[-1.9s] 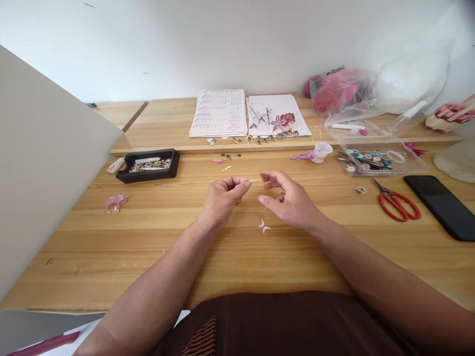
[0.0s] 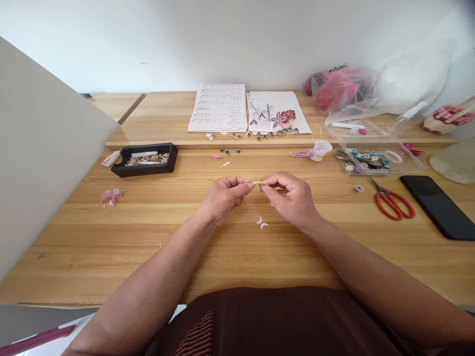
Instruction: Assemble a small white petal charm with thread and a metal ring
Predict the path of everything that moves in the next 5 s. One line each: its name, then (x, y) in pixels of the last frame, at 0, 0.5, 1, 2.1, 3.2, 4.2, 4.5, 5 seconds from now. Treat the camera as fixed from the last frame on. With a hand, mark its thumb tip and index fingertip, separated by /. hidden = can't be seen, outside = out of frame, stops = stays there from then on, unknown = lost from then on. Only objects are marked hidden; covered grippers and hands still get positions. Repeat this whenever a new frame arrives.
thin wire with yellow thread: (256, 183) (262, 195) (255, 183) (257, 182) (254, 181) (257, 190) (260, 186) (257, 191)
left hand: (258, 184)/(250, 190) (263, 196)/(256, 198) (258, 183)/(251, 188) (256, 182)/(253, 184) (255, 182)/(250, 185) (256, 192)/(254, 193) (264, 189)/(257, 193) (259, 192)/(255, 193)
right hand: (263, 185)/(262, 188) (264, 185)/(263, 186) (255, 194)/(257, 198) (259, 186)/(264, 191) (259, 196)/(258, 202) (263, 188)/(263, 193) (258, 185)/(263, 188) (262, 194)/(262, 197)

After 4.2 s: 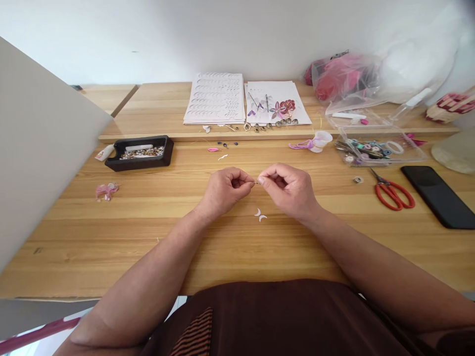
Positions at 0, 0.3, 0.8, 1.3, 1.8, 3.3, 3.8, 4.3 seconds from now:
thin wire with yellow thread: (255, 182) (259, 178) (255, 183) (253, 173) (259, 184) (252, 178) stops
left hand: (255, 184)/(252, 185) (262, 180)/(255, 185) (257, 184)/(253, 185) (256, 174)/(248, 177) (261, 186)/(255, 186) (254, 178)/(249, 181) (258, 178)/(252, 184) (259, 179)/(251, 182)
right hand: (262, 180)/(261, 185) (257, 177)/(262, 180) (260, 185)/(261, 189) (251, 186)/(257, 189) (260, 177)/(265, 181) (253, 180)/(262, 183) stops

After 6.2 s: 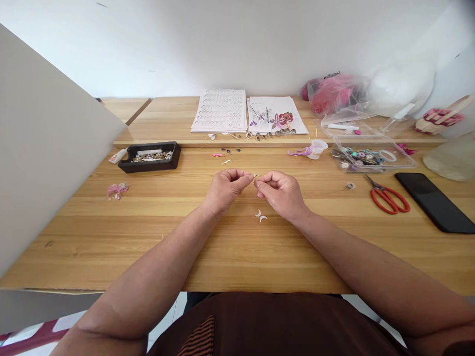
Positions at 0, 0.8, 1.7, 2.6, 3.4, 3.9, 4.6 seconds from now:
thin wire with yellow thread: (255, 176) (260, 186) (260, 182) (254, 175) stops
left hand: (257, 175)/(251, 180) (256, 187)/(254, 190) (260, 182)/(256, 185) (255, 175)/(249, 180) stops
right hand: (254, 183)/(258, 187) (262, 180)/(262, 184) (259, 178)/(265, 182) (256, 182)/(262, 186) (262, 177)/(264, 178) (258, 177)/(262, 180) (257, 178)/(264, 184)

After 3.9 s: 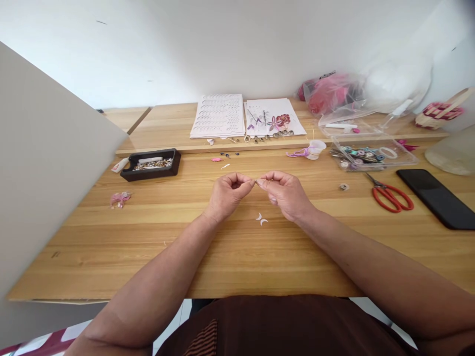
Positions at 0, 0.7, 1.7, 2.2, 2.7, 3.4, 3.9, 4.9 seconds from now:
right hand: (256, 181)/(261, 184) (255, 182)/(263, 188) (254, 190)/(258, 194) (260, 181)/(263, 185) (258, 189)/(259, 193) (258, 183)/(259, 180) (259, 180)/(260, 180) (259, 179)/(259, 182)

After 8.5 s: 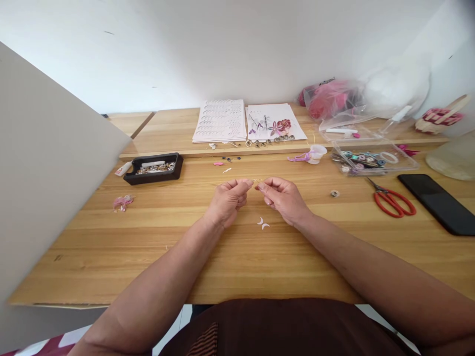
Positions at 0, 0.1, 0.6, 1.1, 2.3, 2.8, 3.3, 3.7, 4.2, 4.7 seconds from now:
thin wire with yellow thread: (254, 181) (257, 184) (260, 186) (255, 183) (261, 187) (255, 184) (255, 182) (259, 188) (254, 181) (260, 190)
left hand: (257, 183)/(248, 190) (260, 185)/(250, 192) (264, 187)/(254, 194) (256, 183)/(251, 187) (264, 188)/(255, 193) (256, 186)/(250, 188) (256, 181)/(250, 187) (260, 188)/(253, 192) (256, 181)/(248, 189) (261, 191)/(254, 194)

